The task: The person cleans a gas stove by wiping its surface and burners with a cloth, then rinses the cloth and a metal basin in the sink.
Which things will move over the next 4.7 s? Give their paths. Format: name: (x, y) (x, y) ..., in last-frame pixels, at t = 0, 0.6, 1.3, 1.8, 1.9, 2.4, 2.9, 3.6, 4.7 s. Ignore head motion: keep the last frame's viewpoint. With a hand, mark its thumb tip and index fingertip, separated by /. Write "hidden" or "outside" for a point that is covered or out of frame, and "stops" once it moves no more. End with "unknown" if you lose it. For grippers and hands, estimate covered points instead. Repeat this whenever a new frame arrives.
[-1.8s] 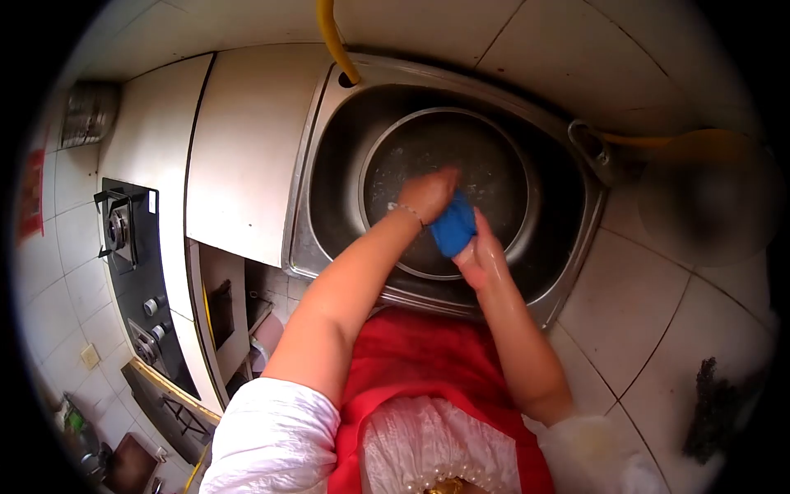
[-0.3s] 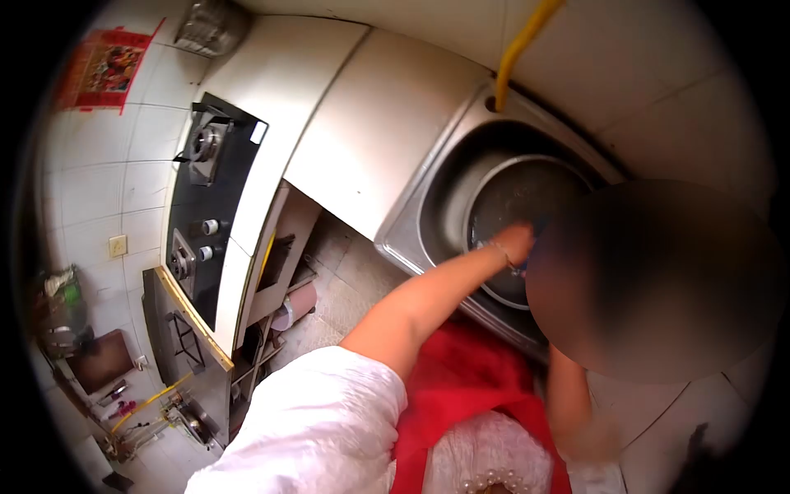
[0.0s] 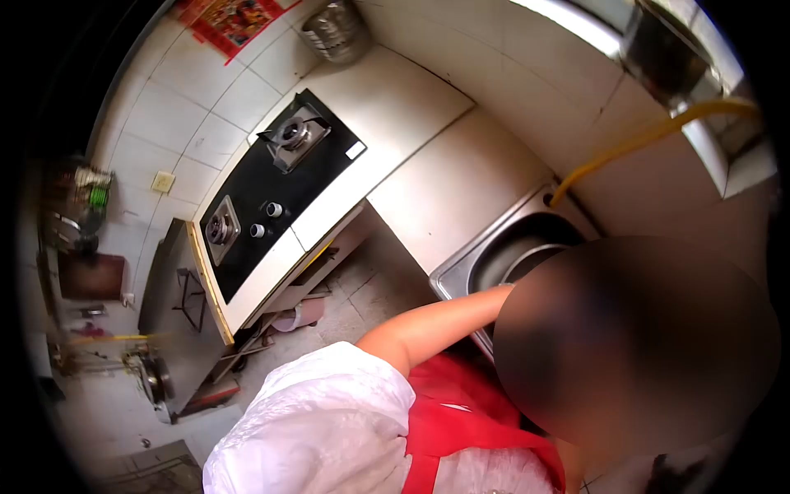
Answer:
blue cloth: hidden hidden hidden (568, 332) (562, 324) (542, 326) (529, 327) (530, 333) (608, 332)
left hand: (570, 302)/(567, 294) (606, 326)/(611, 325) (609, 308)/(619, 302) (602, 354)/(599, 352) (596, 340)/(591, 335) (577, 331)/(591, 329) (518, 322)/(531, 316) (535, 360)/(531, 352) (603, 298)/(612, 285)
right hand: (573, 327)/(584, 305) (611, 327)/(609, 288) (593, 327)/(592, 326) (612, 323)/(620, 307) (602, 320)/(611, 307) (559, 330)/(557, 325) (516, 340)/(536, 333) (543, 343)/(559, 327) (610, 309)/(607, 326)

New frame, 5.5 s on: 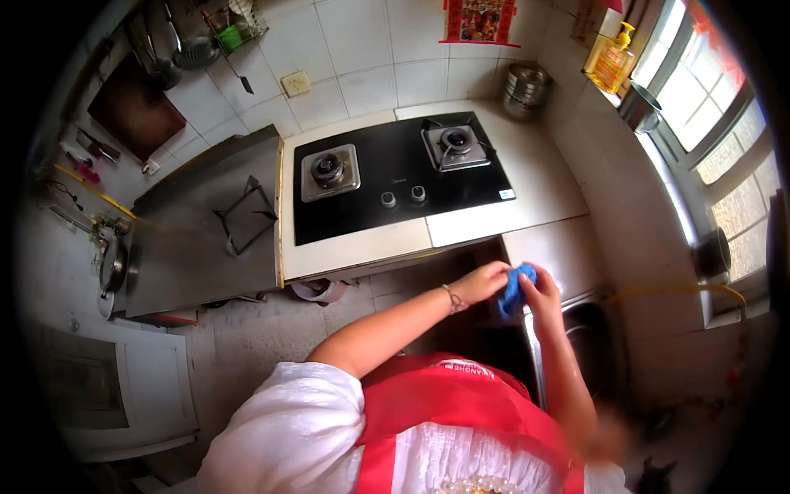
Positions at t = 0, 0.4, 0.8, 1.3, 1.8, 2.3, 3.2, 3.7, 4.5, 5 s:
blue cloth: (516, 289) (388, 251) (342, 248) (363, 132) (386, 155) (395, 128) (303, 147) (373, 138) (307, 145) (358, 133)
left hand: (511, 275)/(515, 274) (364, 242)/(373, 231) (300, 241)/(303, 237) (325, 124)/(318, 120) (331, 216)/(323, 204) stops
right hand: (522, 276)/(524, 265) (396, 262)/(402, 235) (381, 243)/(375, 234) (409, 147)/(402, 131) (379, 160)/(389, 145) (387, 122)/(403, 112) (291, 158)/(286, 152) (374, 145)/(371, 133) (294, 150)/(291, 143) (360, 138)/(355, 127)

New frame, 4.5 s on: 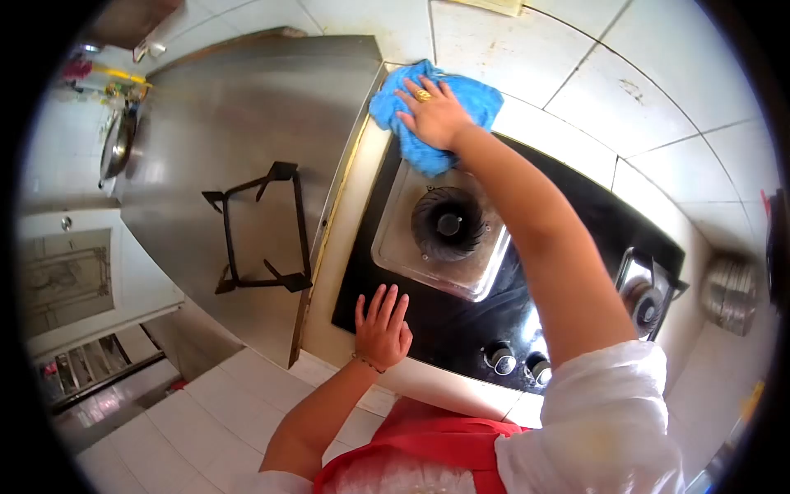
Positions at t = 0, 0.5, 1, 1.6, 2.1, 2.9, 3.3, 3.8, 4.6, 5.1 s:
blue cloth: (434, 114) (547, 175) (476, 126) (371, 223) (376, 294) (330, 336) (461, 315) (372, 287) (467, 345) (572, 215)
left hand: (401, 324)/(405, 296) (401, 325)/(404, 297) (402, 325)/(404, 297) (360, 344)/(351, 327) (433, 328)/(427, 300) (321, 340)/(335, 318) (506, 344)/(509, 326) (402, 300)/(390, 276) (467, 363)/(485, 345) (572, 233)/(575, 203)
right hand: (401, 114)/(402, 89) (544, 187)/(549, 155) (424, 122)/(462, 90) (335, 273)/(352, 230) (409, 420)/(421, 404) (563, 423)/(568, 412) (561, 431)/(566, 420) (570, 442)/(573, 430) (595, 420)/(604, 411) (597, 402)/(612, 395)

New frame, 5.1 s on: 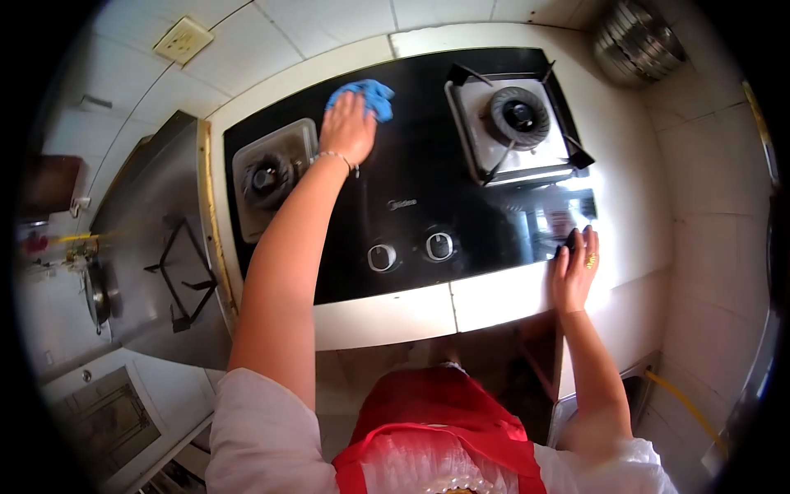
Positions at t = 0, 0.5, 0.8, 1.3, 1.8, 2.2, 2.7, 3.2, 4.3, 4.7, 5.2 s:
blue cloth: (360, 101) (415, 128) (428, 199) (324, 243) (369, 309) (386, 170) (399, 223) (408, 280) (478, 269) (382, 302) (420, 288)
left hand: (371, 114)/(358, 93) (451, 138)/(448, 119) (459, 220)/(463, 216) (340, 268)/(342, 252) (374, 326)/(370, 309) (388, 204)/(386, 175) (422, 263)/(424, 248) (423, 321)/(423, 303) (475, 306)/(490, 286) (395, 317)/(388, 298) (466, 285)/(471, 255)
right hand: (567, 251)/(579, 231) (563, 251)/(580, 229) (563, 250)/(580, 229) (592, 206)/(616, 192) (587, 162)/(584, 147) (589, 164)/(586, 148) (573, 225)/(578, 208) stops

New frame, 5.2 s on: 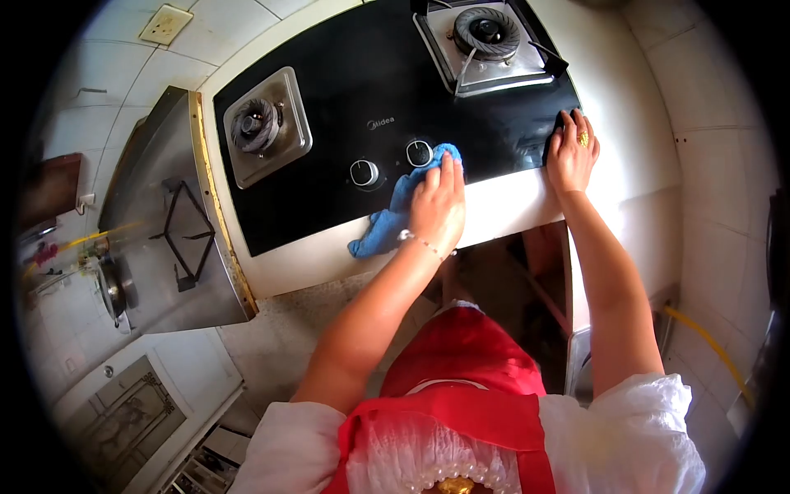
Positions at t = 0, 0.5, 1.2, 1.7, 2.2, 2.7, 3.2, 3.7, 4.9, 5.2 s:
blue cloth: (405, 200) (414, 205) (426, 184) (427, 189) (410, 205) (403, 197) (404, 205) (401, 227) (355, 186) (409, 105)
left hand: (452, 193)/(453, 161) (444, 221)/(438, 185) (454, 201)/(444, 171) (451, 199)/(443, 170) (414, 192)/(400, 168) (410, 186)/(397, 165) (410, 203)/(398, 183) (399, 234)/(389, 208) (371, 137)/(381, 119) (420, 106)/(418, 92)

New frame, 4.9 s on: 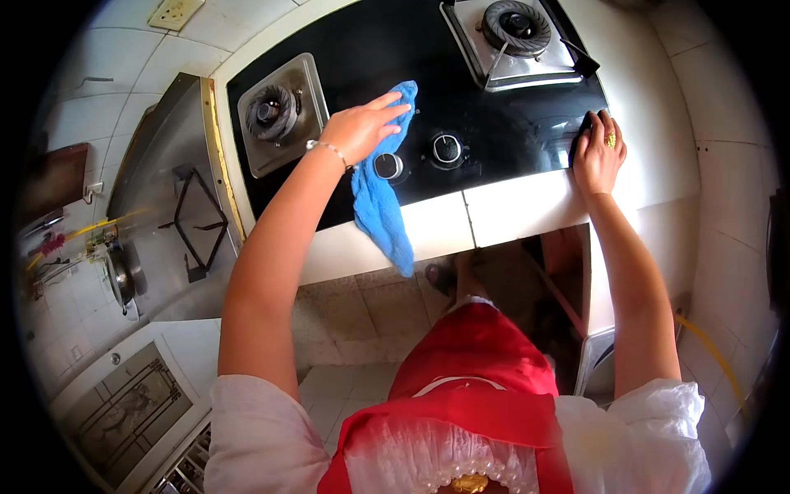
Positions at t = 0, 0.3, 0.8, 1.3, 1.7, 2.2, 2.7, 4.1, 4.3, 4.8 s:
blue cloth: (378, 179) (436, 97) (373, 120) (406, 131) (470, 157) (317, 285) (478, 314) (603, 56) (572, 9) (586, 14)
left hand: (395, 129)/(407, 110) (448, 99)/(446, 84) (376, 68)/(366, 62) (486, 110)/(484, 104) (490, 198)/(490, 191) (336, 267)/(331, 261) (459, 315)/(463, 304) (453, 214)/(464, 194) stops

